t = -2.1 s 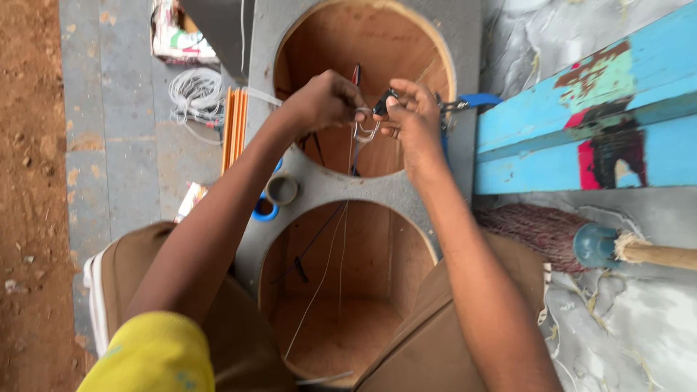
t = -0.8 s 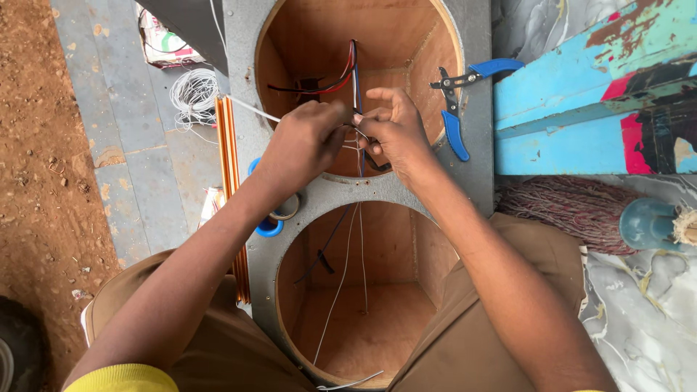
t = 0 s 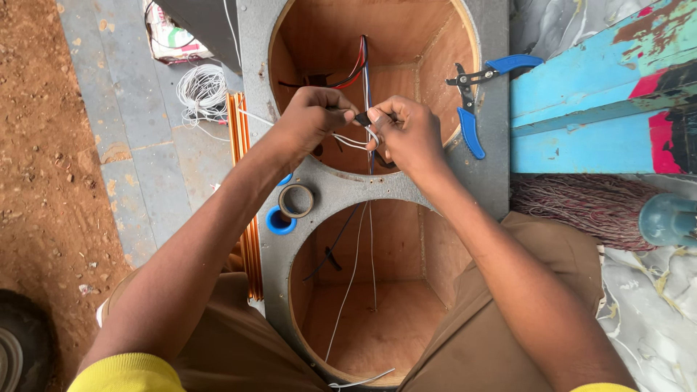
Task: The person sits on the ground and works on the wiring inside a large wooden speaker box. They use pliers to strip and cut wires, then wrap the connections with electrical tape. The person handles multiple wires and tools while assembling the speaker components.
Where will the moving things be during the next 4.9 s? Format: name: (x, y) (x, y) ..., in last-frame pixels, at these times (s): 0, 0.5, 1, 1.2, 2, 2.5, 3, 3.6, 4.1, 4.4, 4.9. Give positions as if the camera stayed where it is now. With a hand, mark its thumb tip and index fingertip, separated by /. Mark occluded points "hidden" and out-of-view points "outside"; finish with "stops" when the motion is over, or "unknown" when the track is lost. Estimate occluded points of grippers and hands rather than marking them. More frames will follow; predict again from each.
white electrical wire: (351, 139) (359, 133) (348, 129) (350, 131) (358, 140) (362, 147) (367, 143) (371, 118) (351, 144) (359, 148) (361, 135)
left hand: (350, 116)/(353, 120) (343, 123)/(357, 117) (352, 136)/(334, 121) (352, 132)/(343, 126) (356, 125)/(350, 133) (355, 114)/(359, 130) (370, 127)/(355, 129) (360, 132)/(362, 120) (345, 126)/(349, 128) (353, 122)/(352, 126) (347, 127)/(355, 120)
right hand: (371, 111)/(371, 119) (367, 112)/(367, 116) (365, 144)/(355, 97) (377, 144)/(356, 94) (372, 138)/(370, 109) (378, 131)/(371, 125) (371, 112)/(379, 126) (370, 121)/(377, 110) (357, 142)/(358, 124) (367, 119)/(371, 125) (366, 115)/(369, 101)

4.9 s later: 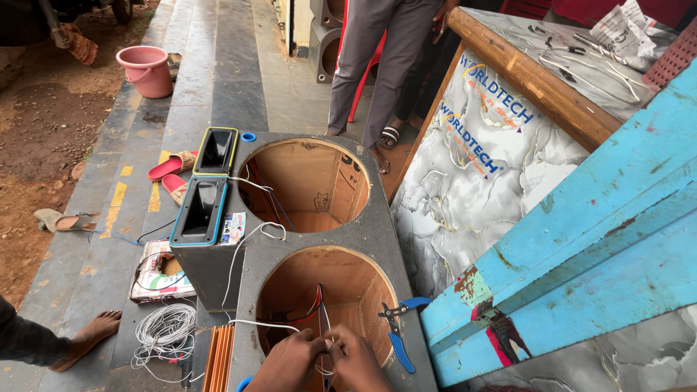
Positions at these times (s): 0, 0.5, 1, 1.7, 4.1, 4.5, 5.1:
white electrical wire: (323, 365) (322, 359) (330, 351) (332, 358) hidden hidden (327, 367)
right hand: (328, 348)/(330, 337) (328, 359)/(329, 351) (333, 353)/(336, 355) (333, 365)/(335, 340) unknown

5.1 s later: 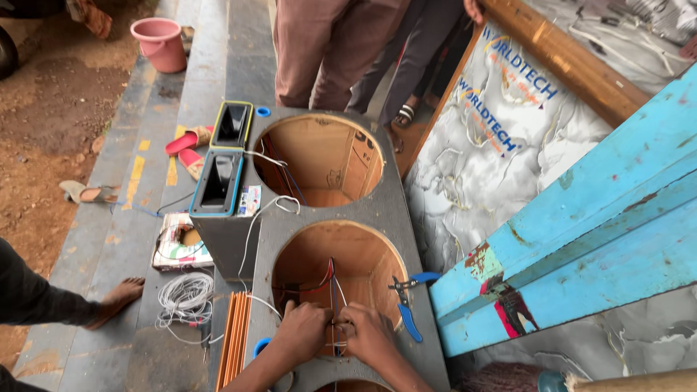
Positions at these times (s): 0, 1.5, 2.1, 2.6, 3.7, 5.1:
black electrical tape roll: (283, 381) (283, 381) (283, 381) (283, 381) (283, 381) (328, 303)
white electrical wire: (335, 335) (341, 337) (335, 321) (333, 318) (337, 328) (272, 286)
left hand: (321, 326)/(326, 327) (327, 335)/(326, 333) (323, 327)/(321, 308) (319, 316)/(310, 302) (317, 324)/(318, 318) (321, 324)/(320, 307)
right hand: (340, 327)/(341, 325) (348, 334)/(346, 327) (349, 342)/(345, 315) (348, 325)/(351, 322) (347, 333)/(353, 332) (339, 265)/(321, 271)

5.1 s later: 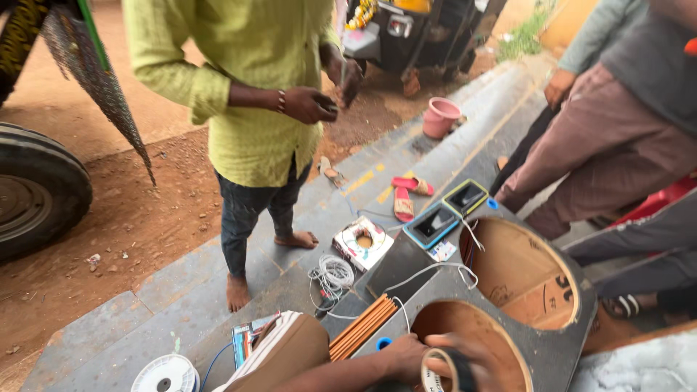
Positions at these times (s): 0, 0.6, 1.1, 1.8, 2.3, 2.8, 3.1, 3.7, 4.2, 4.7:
black electrical tape roll: (446, 371) hidden hidden (437, 383) (434, 383) (438, 354) (439, 353) (436, 361) (444, 361) (434, 374)
white electrical wire: (405, 316) (404, 322) (383, 350) (431, 362) (439, 375) (429, 376) (422, 361) (440, 363) (424, 357) (438, 373)
left hand: (419, 383)/(427, 369) (425, 375)/(425, 370) (414, 391)/(411, 391) (448, 356)/(431, 368) (438, 371)/(432, 369) (435, 367)/(427, 348) (423, 359)/(430, 351) (434, 352)/(439, 348) (427, 365)/(431, 351) (428, 368)/(430, 362)
right hand: (478, 352)/(458, 341) (526, 370)/(501, 353) outside (449, 384)/(435, 377) (436, 381)/(425, 390) (427, 375)/(432, 370) (446, 367)/(449, 367) (430, 369)/(425, 375) (433, 371)/(435, 366) (425, 376)/(419, 378)

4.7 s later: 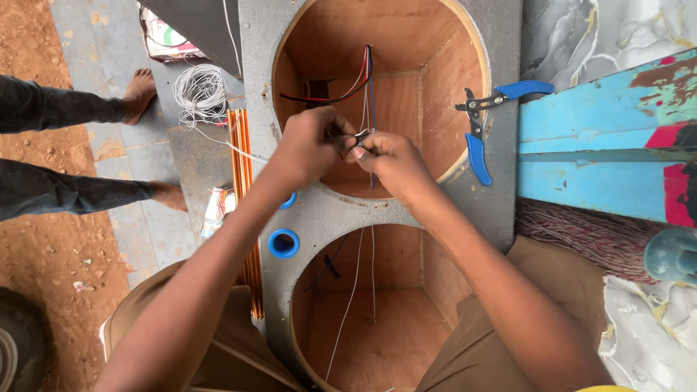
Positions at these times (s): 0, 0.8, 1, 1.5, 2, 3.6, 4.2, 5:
black electrical tape roll: (357, 142) (363, 143) (359, 132) (372, 146) (373, 120) hidden (388, 149) (374, 145)
white electrical wire: (363, 133) (364, 136) (359, 118) (370, 131) (365, 138) (319, 106) (342, 115) (375, 130)
left hand: (348, 141)/(345, 131) (332, 135)/(347, 126) (338, 136)/(347, 130) (370, 148)/(359, 146) (368, 137)/(361, 138) (398, 126)/(390, 119) (387, 145)/(390, 141) (370, 130)/(358, 114)
right hand: (351, 152)/(348, 157) (357, 143)/(360, 147) (357, 138)/(361, 148) (383, 162)/(381, 145) (381, 136)/(373, 135) (366, 79)/(363, 82) (395, 153)/(400, 160) (375, 141)/(373, 148)

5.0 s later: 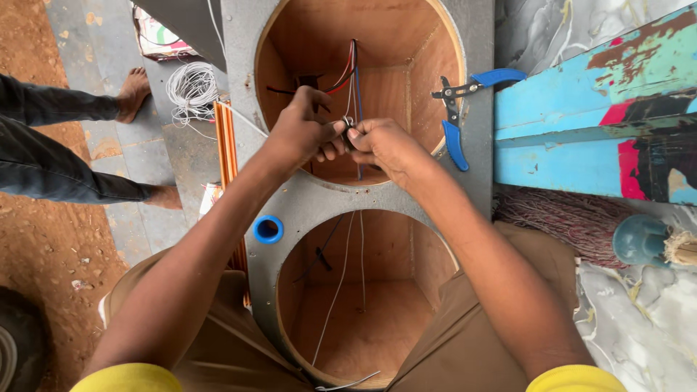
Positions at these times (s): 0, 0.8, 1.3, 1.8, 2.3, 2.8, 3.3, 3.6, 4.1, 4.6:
black electrical tape roll: (347, 138) (353, 132) (348, 140) (355, 121) (350, 140) (348, 144) (348, 136) (347, 114) (348, 138) (352, 141)
left hand: (340, 122)/(328, 106) (344, 134)/(344, 129) (337, 130)/(333, 109) (332, 135)/(339, 120) (342, 120)/(340, 135) (352, 123)/(337, 119) (342, 134)/(347, 122) (343, 137)/(334, 131) (334, 144)/(343, 141) (343, 131)/(342, 126)
right hand: (349, 135)/(348, 141) (356, 135)/(378, 143) (351, 141)/(350, 140) (364, 107)/(355, 118) (349, 143)/(360, 162) (349, 139)/(350, 152) (346, 154)/(359, 132) (357, 140)/(361, 111) (347, 136)/(358, 137) (351, 150)/(352, 144)

